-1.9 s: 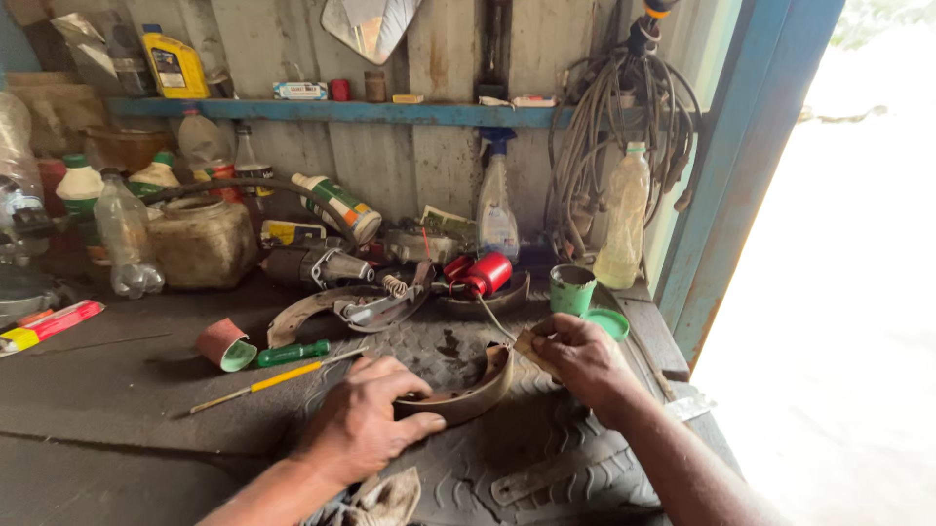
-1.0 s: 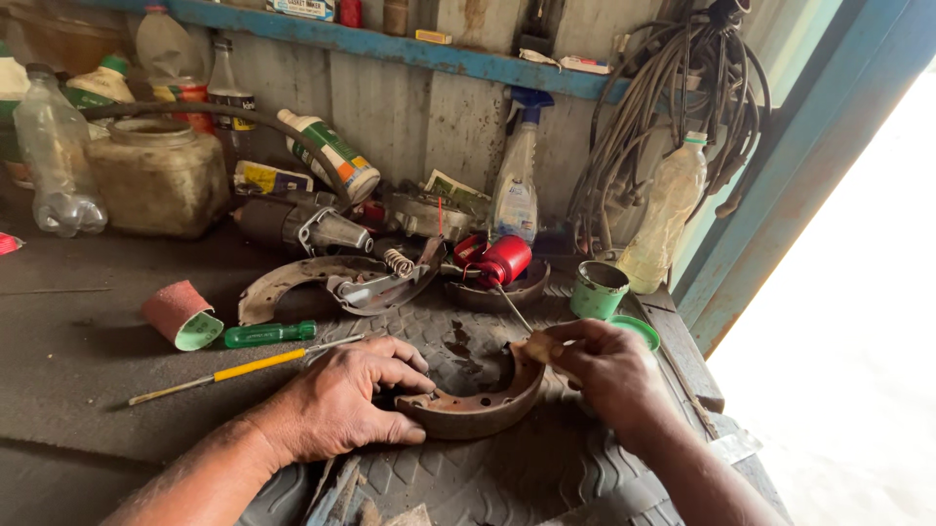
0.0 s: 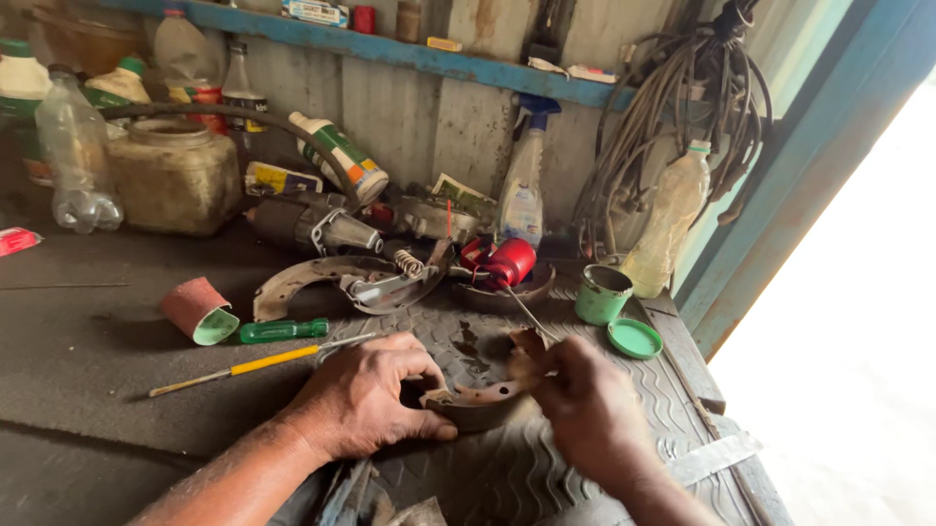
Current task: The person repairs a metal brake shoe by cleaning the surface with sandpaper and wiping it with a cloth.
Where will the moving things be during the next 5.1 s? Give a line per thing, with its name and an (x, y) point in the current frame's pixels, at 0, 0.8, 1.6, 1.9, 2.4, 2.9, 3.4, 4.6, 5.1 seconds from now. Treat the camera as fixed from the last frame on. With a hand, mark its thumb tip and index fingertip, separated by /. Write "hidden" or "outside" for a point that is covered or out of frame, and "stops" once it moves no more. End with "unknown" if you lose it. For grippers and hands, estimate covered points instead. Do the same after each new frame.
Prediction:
rusty curved metal brake shoe: (486, 402) (471, 382) (491, 386) (481, 385) (489, 364) (518, 329) (527, 339) (470, 302) (470, 306)
folded piece of sandpaper: (526, 365) (483, 378) (535, 356) (514, 350) (508, 379) (558, 344) (542, 355) (485, 296) (485, 301)
left hand: (450, 440)/(437, 386) (478, 432)/(426, 389) (460, 434)/(436, 389) (424, 402)/(426, 376) (437, 397)/(441, 386) (489, 386)/(465, 343) (482, 346)/(463, 342) (472, 322)/(473, 293) (474, 321)/(471, 295)
right hand: (529, 378)/(549, 369) (501, 386)/(512, 378) (538, 358)/(564, 356) (532, 373)/(532, 351) (518, 390)/(520, 375) (556, 342)/(550, 335) (537, 363)/(530, 354) (498, 354)/(501, 314) (487, 351)/(484, 316)

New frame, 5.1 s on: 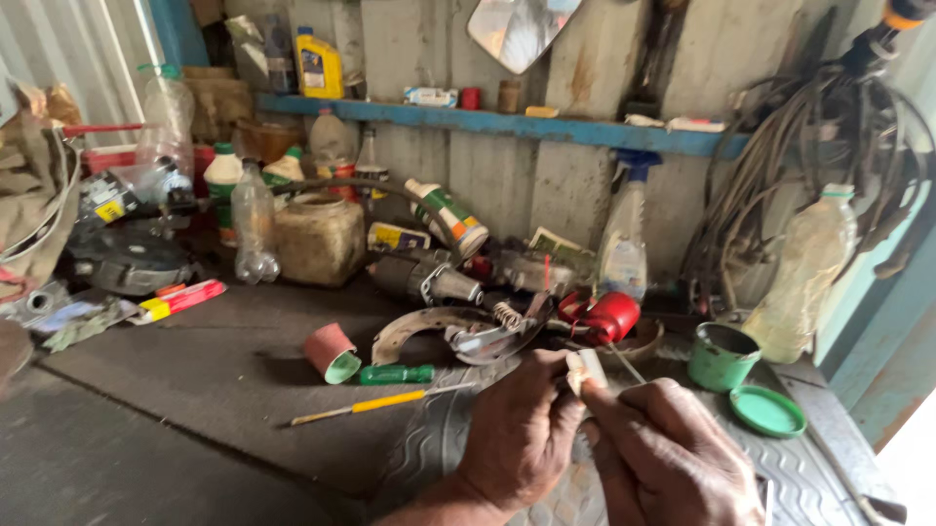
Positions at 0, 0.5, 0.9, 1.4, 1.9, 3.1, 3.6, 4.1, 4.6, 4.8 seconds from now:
rusty curved metal brake shoe: (576, 373) (576, 381) (586, 386) (583, 380) (584, 383) (594, 387) (597, 409) (601, 388) (610, 405) (618, 409)
folded piece of sandpaper: (592, 370) (590, 372) (598, 376) (596, 367) (601, 375) (643, 407) (617, 394) (654, 400) (636, 402) (641, 385)
left hand: (581, 389)/(577, 361) (588, 396)/(587, 367) (594, 404)/(597, 370) (603, 408)/(598, 383) (604, 406)/(597, 386) (597, 401)/(587, 375) (609, 422)/(600, 398) (607, 402)/(599, 374) (617, 421)/(614, 393) (628, 430)/(624, 408)
right hand: (595, 424)/(591, 386) (600, 413)/(598, 376) (604, 417)/(601, 381) (610, 406)/(604, 378) (614, 411)/(607, 375) (651, 408)/(650, 383) (636, 412)/(637, 389) (663, 404)/(662, 397) (641, 410)/(646, 401) (647, 398)/(654, 392)

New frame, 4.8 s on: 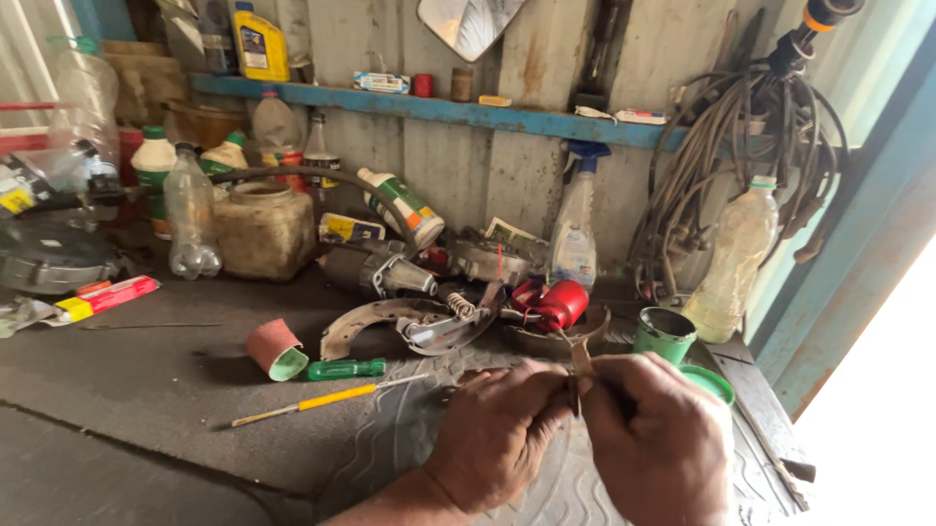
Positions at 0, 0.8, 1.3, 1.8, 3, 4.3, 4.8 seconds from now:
rusty curved metal brake shoe: (562, 389) (562, 390) (560, 391) (551, 374) (571, 409) (519, 387) (518, 392)
folded piece of sandpaper: (582, 365) (582, 368) (583, 376) (571, 409) (593, 377) (612, 392) (634, 397)
left hand: (571, 408)/(567, 387) (568, 406)/(566, 384) (566, 406)/(562, 383) (550, 385)/(549, 362) (578, 424)/(574, 400) (565, 409)/(556, 382) (566, 425)/(563, 358)
right hand: (588, 377)/(594, 370) (590, 382)/(595, 370) (589, 384)/(596, 374) (583, 423)/(592, 421) (610, 391)/(610, 374) (612, 389)/(611, 375) (638, 388)/(638, 382)

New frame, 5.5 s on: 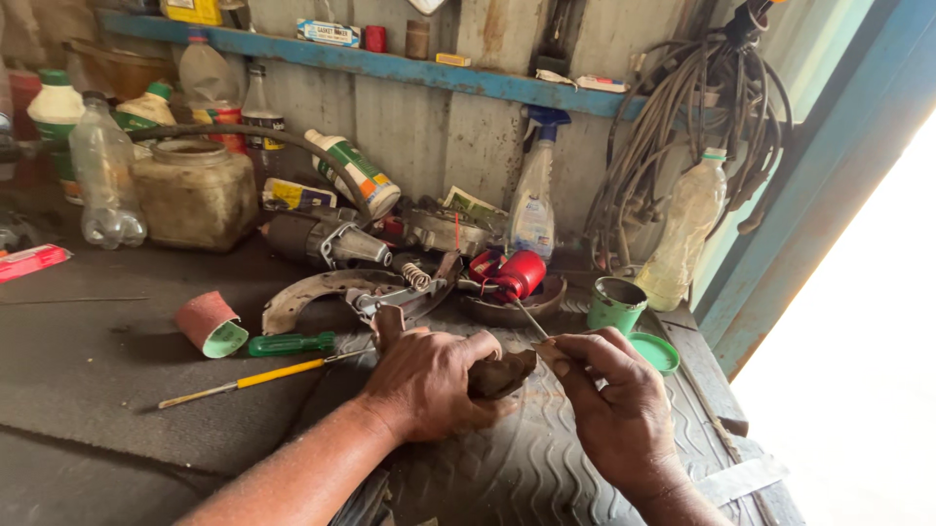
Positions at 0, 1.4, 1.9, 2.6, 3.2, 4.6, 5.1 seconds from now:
rusty curved metal brake shoe: (483, 376) (486, 375) (486, 376) (486, 376) (482, 368) (492, 381) (475, 406)
folded piece of sandpaper: (550, 352) (516, 372) (554, 362) (526, 365) (572, 376) (545, 381) (552, 384)
left hand: (509, 408)/(488, 363) (501, 405)/(479, 381) (494, 407)/(475, 384) (502, 409)/(478, 375) (507, 388)/(497, 362) (506, 407)/(497, 377) (479, 482)/(502, 362)
right hand: (553, 361)/(552, 346) (531, 378)/(542, 373) (553, 361)/(559, 363) (535, 373)/(545, 369) (581, 350)/(569, 350) (544, 356)/(548, 362) (551, 364)/(546, 365)

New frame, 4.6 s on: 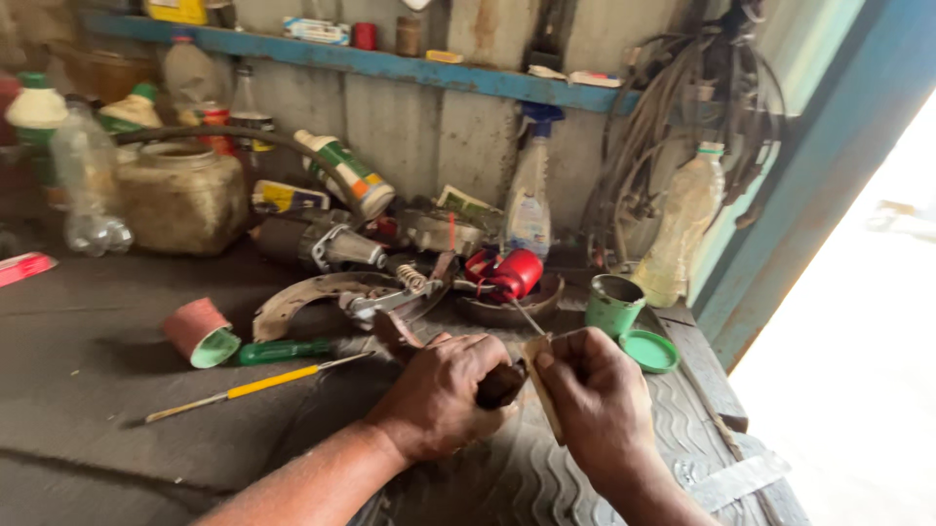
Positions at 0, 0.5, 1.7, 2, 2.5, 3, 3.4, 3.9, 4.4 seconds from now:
rusty curved metal brake shoe: (488, 381) (472, 406) (470, 400) (470, 401) (471, 400) (462, 378) (471, 381) (477, 386) (470, 422)
folded piece of sandpaper: (543, 380) (550, 383) (498, 391) (516, 383) (507, 382) (552, 390) (548, 401) (543, 415) (520, 439)
thin yellow paintbrush: (266, 383) (266, 383) (266, 383) (266, 383) (266, 383) (266, 383) (267, 377) (272, 359) (279, 363)
left hand: (503, 407)/(493, 376) (477, 483)/(499, 362) (470, 469)/(487, 379) (470, 467)/(486, 377) (469, 468)/(484, 377) (458, 403)/(453, 313) (428, 354)/(433, 326) (431, 344)/(443, 323) (452, 352)/(434, 337)
right hand: (541, 354)/(545, 361) (548, 362)/(543, 363) (502, 393)/(524, 401) (513, 377)/(532, 387) (508, 381)/(524, 384) (553, 372)/(552, 377) (539, 382)/(533, 378) (525, 395)/(530, 394) (505, 418)/(501, 416)

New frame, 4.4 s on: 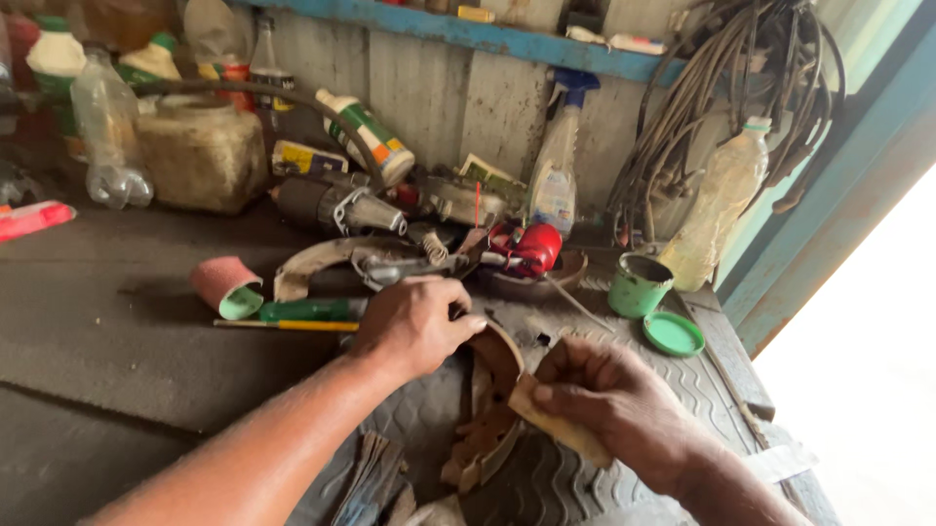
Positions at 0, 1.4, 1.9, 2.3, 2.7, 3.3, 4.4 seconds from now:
rusty curved metal brake shoe: (497, 397) (522, 400) (523, 401) (542, 403) (543, 387) (528, 392) (545, 382)
folded piece of sandpaper: (553, 418) (609, 343) (556, 365) (610, 346) (593, 342) (545, 368) (591, 347)
left hand: (481, 326)/(463, 310) (495, 347)/(487, 324) (520, 472)/(488, 319) (513, 472)/(529, 309) (541, 467)/(530, 410) (523, 421)/(510, 383) (522, 414)/(509, 379)
right hand: (538, 396)/(534, 394) (612, 339)/(610, 328) (549, 364)/(573, 362) (618, 348)/(615, 335) (596, 337)/(595, 327) (542, 370)/(561, 365) (604, 349)/(595, 337)

